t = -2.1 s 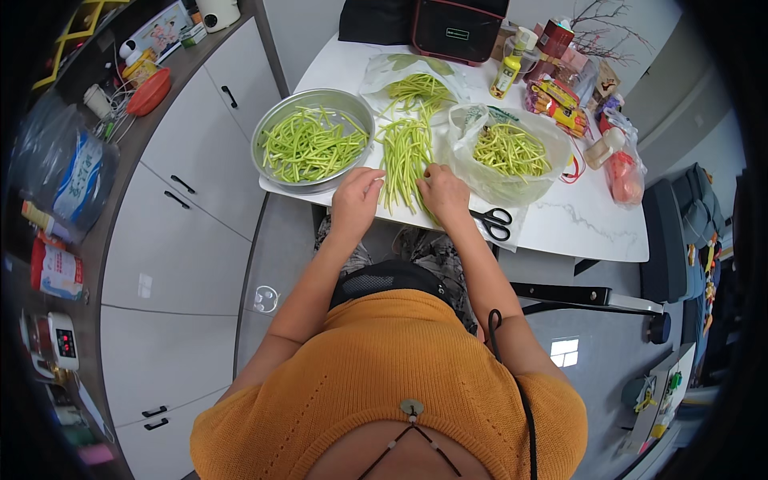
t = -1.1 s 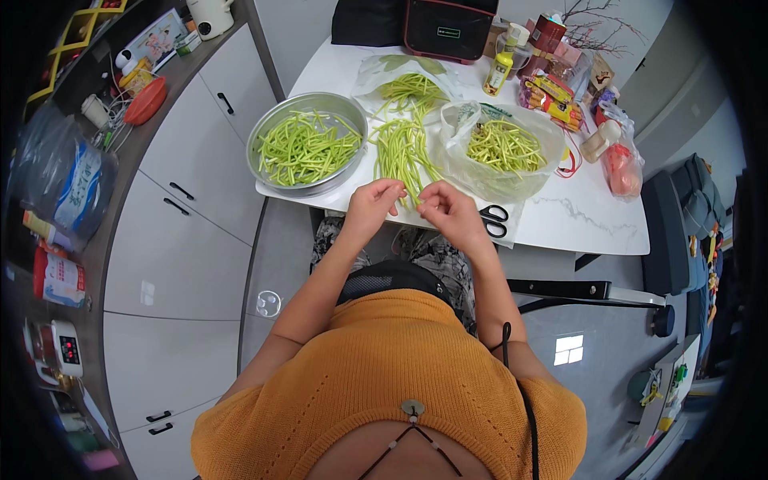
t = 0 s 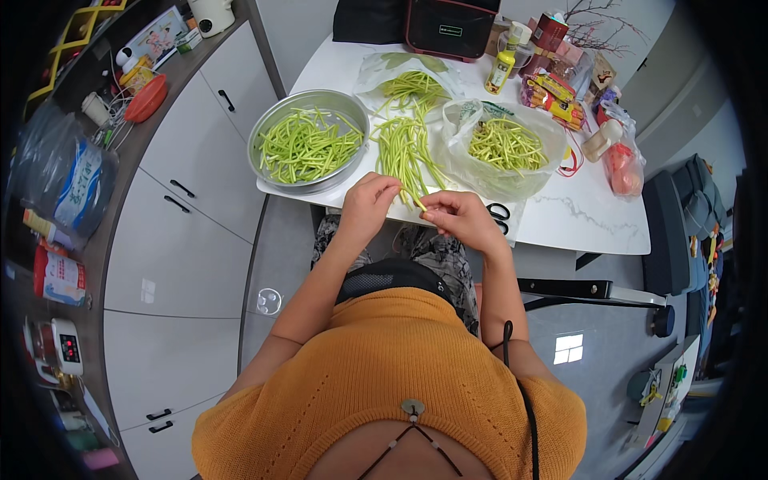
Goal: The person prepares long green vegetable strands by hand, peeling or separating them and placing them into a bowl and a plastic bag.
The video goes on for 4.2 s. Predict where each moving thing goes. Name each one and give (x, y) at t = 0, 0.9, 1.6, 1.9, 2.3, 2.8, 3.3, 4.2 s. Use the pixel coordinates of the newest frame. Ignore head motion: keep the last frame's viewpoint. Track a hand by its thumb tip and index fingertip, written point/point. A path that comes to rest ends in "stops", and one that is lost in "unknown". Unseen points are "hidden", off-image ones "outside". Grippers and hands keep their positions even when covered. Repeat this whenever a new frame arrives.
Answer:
short green vegetable strand: (412, 198) (412, 210) (399, 205) (370, 179) (376, 173) (397, 189) (408, 194) (428, 199)
left hand: (395, 189)/(396, 184) (418, 203)/(422, 201) (394, 179)/(399, 177) (357, 158)/(363, 155) (360, 160)/(364, 159) (383, 173)/(383, 168) (390, 183)/(396, 174) (420, 208)/(421, 198)
right hand: (430, 216)/(421, 203) (435, 198)/(425, 186) (424, 211)/(426, 209) (462, 196)/(461, 195) (502, 159)/(509, 145) (416, 203)/(417, 197) (425, 207)/(423, 207) (439, 194)/(429, 186)

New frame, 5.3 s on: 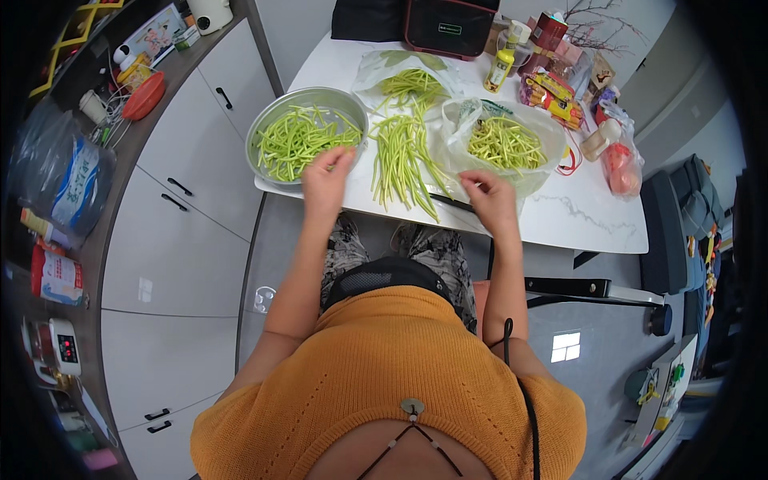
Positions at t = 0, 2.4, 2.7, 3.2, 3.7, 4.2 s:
left hand: (350, 156)/(349, 150) (404, 194)/(407, 188) (397, 186)/(402, 181) (403, 193)/(409, 190) (406, 199)/(412, 196) (410, 202)/(414, 199)
right hand: (465, 183)/(464, 177) (469, 180)/(465, 165) (459, 207)/(448, 186) (484, 195)/(457, 175) (458, 195)/(444, 170) (465, 180)/(459, 164)

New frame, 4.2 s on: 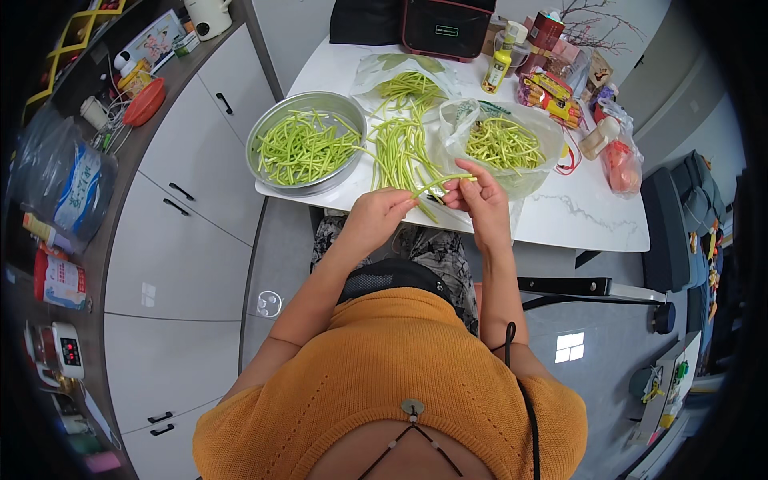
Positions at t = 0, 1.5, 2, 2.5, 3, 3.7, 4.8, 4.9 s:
long green vegetable strand: (398, 188) (362, 167) (380, 174) (388, 182) (381, 176) (328, 141) hidden hidden
left hand: (409, 204)/(413, 201) (345, 153)/(359, 151) (372, 171)/(385, 172) (385, 178)/(398, 182) (378, 173)/(390, 176) (305, 141)/(314, 137) (400, 189)/(403, 186) (399, 188)/(402, 187)
right hand: (463, 180)/(457, 165) (420, 212)/(413, 214) (436, 198)/(433, 194) (446, 189)/(434, 172) (446, 183)/(439, 181) (492, 160)/(498, 151) (415, 202)/(418, 202) (413, 205)/(416, 205)

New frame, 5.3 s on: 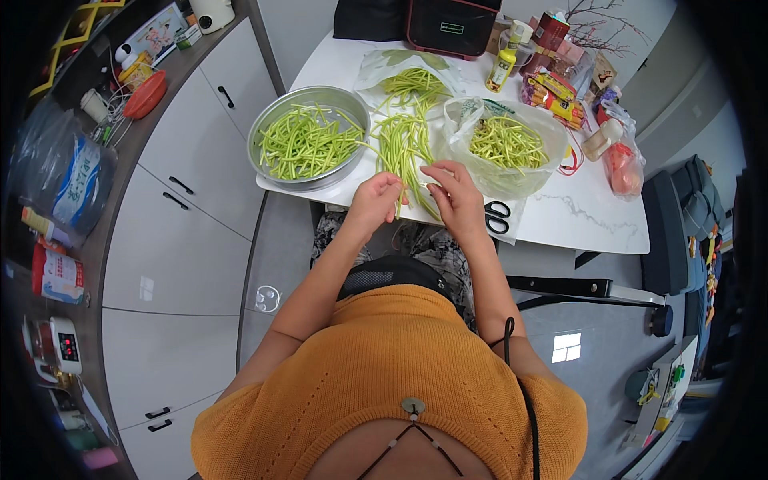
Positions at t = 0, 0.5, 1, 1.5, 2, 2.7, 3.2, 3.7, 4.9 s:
short green vegetable strand: (401, 194) (410, 186) (419, 181) (425, 187) (428, 187) (419, 193) (324, 149) hidden hidden
left hand: (401, 185)/(405, 188) (402, 191)/(402, 183) (400, 186)/(402, 178) (412, 196)/(417, 189) (417, 197)/(421, 191) (414, 194)/(416, 195) (336, 146)/(339, 144) (332, 153)/(330, 142) (400, 177)/(392, 175)
right hand: (429, 189)/(428, 176) (433, 191)/(433, 183) (447, 185)/(428, 180) (440, 195)/(427, 177) (442, 181)/(439, 178) (430, 195)/(434, 190) (510, 156)/(514, 152) (436, 184)/(440, 179) (511, 126)/(517, 122)

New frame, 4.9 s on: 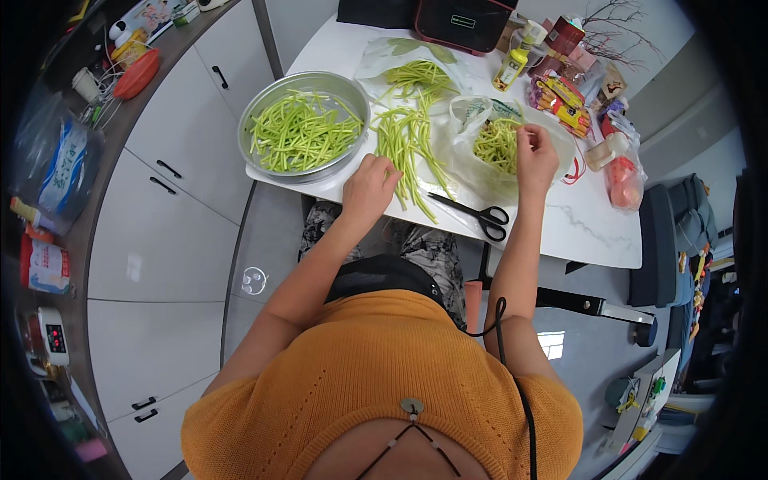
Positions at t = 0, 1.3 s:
right hand: (519, 132)/(525, 127) (488, 167)/(441, 164)

